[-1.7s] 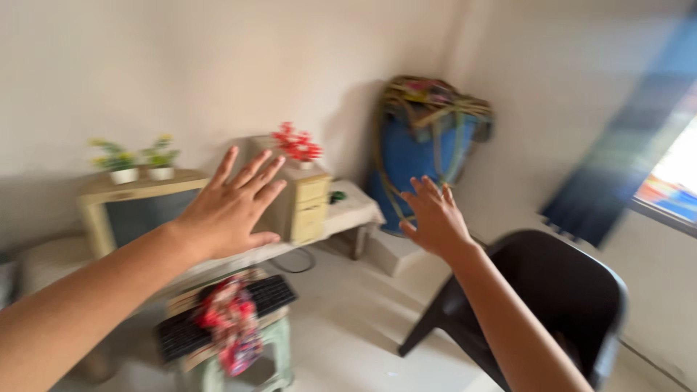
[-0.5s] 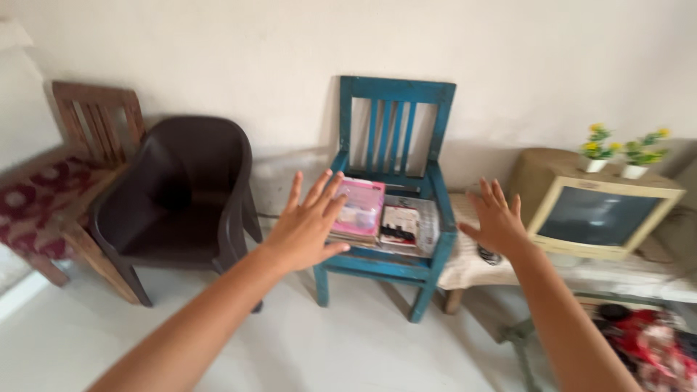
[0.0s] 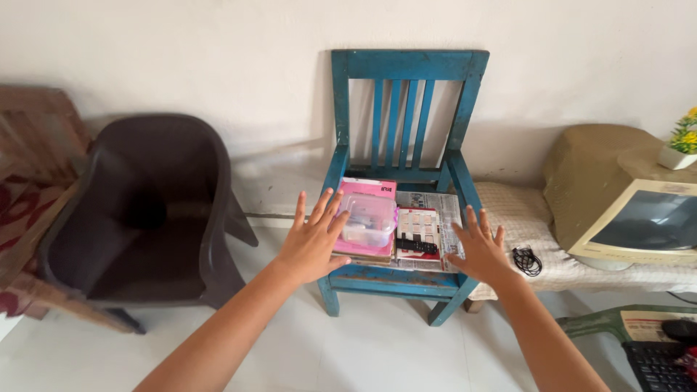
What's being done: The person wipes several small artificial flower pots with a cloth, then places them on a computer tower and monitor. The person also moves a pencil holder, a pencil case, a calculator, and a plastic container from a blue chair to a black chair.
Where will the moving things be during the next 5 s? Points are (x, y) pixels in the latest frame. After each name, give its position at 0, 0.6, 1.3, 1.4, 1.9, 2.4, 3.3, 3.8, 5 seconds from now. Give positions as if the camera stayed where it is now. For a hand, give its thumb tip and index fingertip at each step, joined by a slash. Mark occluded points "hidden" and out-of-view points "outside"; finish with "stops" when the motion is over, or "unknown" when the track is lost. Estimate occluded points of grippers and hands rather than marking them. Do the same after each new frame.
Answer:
clear plastic container with pink latches: (366, 221) (366, 221) (378, 228) (378, 227) (380, 230) (402, 149) (478, 108) (669, 232) outside
left hand: (348, 263)/(345, 214) (360, 246)/(370, 212) (361, 261)/(388, 217) (361, 260)/(391, 218) (361, 254)/(393, 215) (380, 192)/(413, 140) (470, 171)/(552, 80) (610, 304)/outside outside
right hand: (447, 257)/(454, 223) (407, 249)/(415, 224) (391, 258)/(408, 238) (391, 258)/(407, 238) (394, 251)/(412, 254) (405, 191)/(438, 162) (483, 182)/(514, 142) (636, 326)/(694, 273) outside

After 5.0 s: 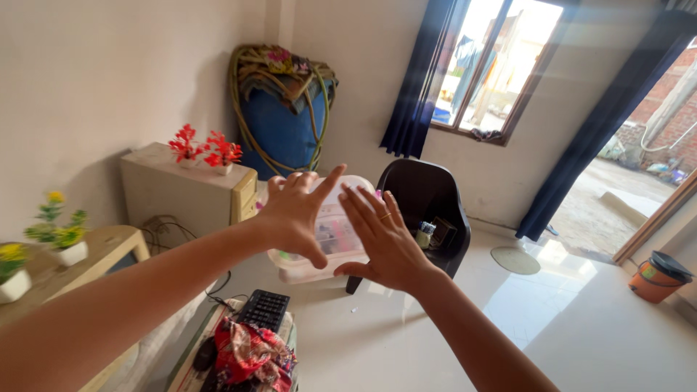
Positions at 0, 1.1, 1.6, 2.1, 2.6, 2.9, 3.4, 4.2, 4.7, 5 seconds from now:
clear plastic container with pink latches: (325, 229) (435, 162) (431, 151) (424, 178) (414, 208) (411, 219) (418, 214) stops
left hand: (318, 268)/(341, 165) (432, 186)/(445, 136) (432, 170)/(434, 131) (403, 173)/(401, 147) (376, 187)/(377, 166) (374, 194)/(374, 175) (375, 198)/(375, 180) (382, 147)/(383, 117) (383, 104)/(394, 60) (361, 126)/(364, 68)
right hand: (334, 277)/(344, 197) (440, 184)/(440, 160) (437, 167)/(434, 152) (428, 192)/(425, 183) (417, 220)/(413, 216) (417, 234)/(412, 230) (385, 240)/(379, 234) (414, 149)/(414, 133) (429, 92)/(428, 67) (410, 93)/(407, 62)

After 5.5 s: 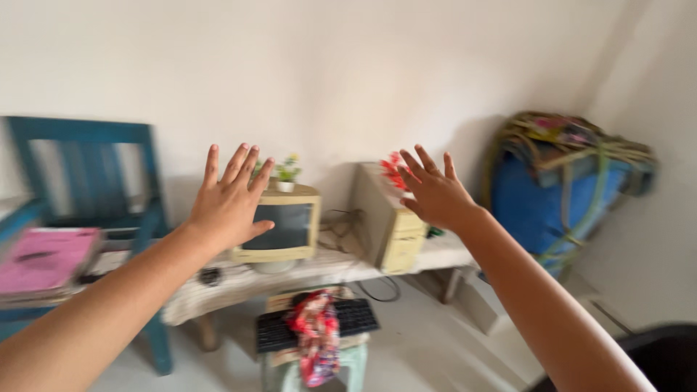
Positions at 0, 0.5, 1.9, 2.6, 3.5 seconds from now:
black remote control: hidden (138, 274) (138, 274) (138, 274) (160, 271)
small metal clipper: (35, 257) (35, 257) (35, 257) hidden (114, 288)
left hand: (271, 227)/(269, 160) outside outside (104, 269)/(107, 268) (108, 278)/(106, 280)
right hand: (403, 203)/(400, 168) (198, 262)/(198, 231) (126, 246)/(136, 229) (156, 301)/(167, 288) (173, 296)/(184, 290)

